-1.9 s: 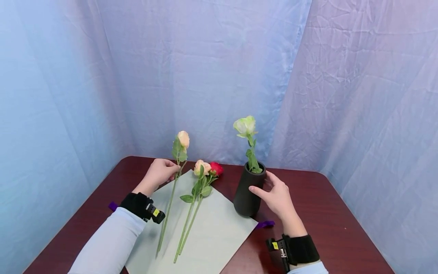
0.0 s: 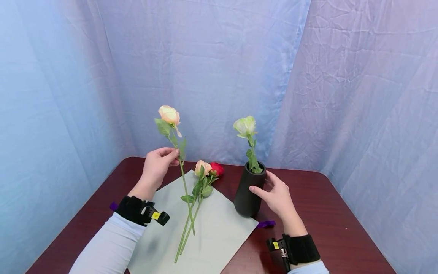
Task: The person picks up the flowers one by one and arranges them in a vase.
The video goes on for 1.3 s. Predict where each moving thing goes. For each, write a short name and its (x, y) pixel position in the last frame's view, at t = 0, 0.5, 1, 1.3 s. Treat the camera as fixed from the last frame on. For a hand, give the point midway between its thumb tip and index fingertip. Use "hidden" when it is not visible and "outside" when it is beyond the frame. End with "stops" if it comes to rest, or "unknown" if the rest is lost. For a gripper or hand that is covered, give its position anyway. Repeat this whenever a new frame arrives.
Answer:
peach rose with smaller bloom: (180, 156) (176, 149) (173, 144) (172, 141)
left hand: (181, 151) (178, 146) (174, 139) (172, 136)

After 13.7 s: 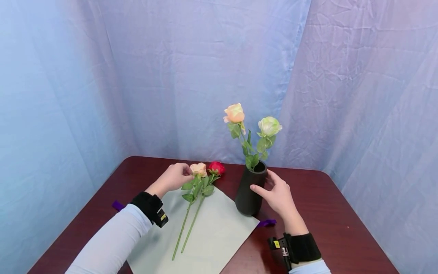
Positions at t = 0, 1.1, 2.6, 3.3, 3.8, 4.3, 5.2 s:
peach rose with fuller bloom: (192, 199) (192, 199) (191, 199) (190, 195) (190, 190) (192, 183) (194, 177)
left hand: (194, 176) (190, 194) (193, 199) (190, 195) (191, 190) (190, 183) (197, 176)

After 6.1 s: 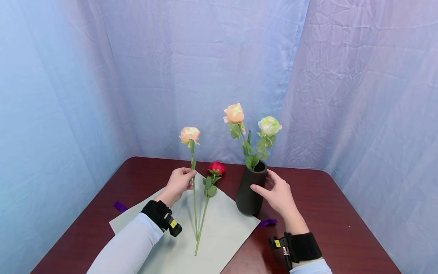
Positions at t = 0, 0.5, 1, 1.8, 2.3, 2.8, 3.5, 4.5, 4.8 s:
peach rose with fuller bloom: (194, 175) (189, 168) (184, 165) (179, 158) (178, 150) (177, 145) (178, 141) (181, 133) (183, 131)
left hand: (197, 171) (193, 165) (186, 160) (181, 155) (180, 148) (179, 146) (181, 142) (185, 133) (187, 132)

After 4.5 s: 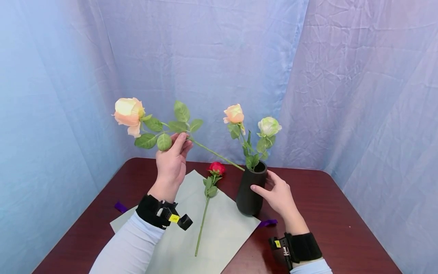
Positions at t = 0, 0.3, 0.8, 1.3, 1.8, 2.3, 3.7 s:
peach rose with fuller bloom: (181, 134) (183, 132) (189, 131) (193, 129) (198, 130) (207, 133) (220, 140)
left hand: (185, 134) (187, 133) (193, 132) (197, 130) (201, 131) (210, 134) (226, 141)

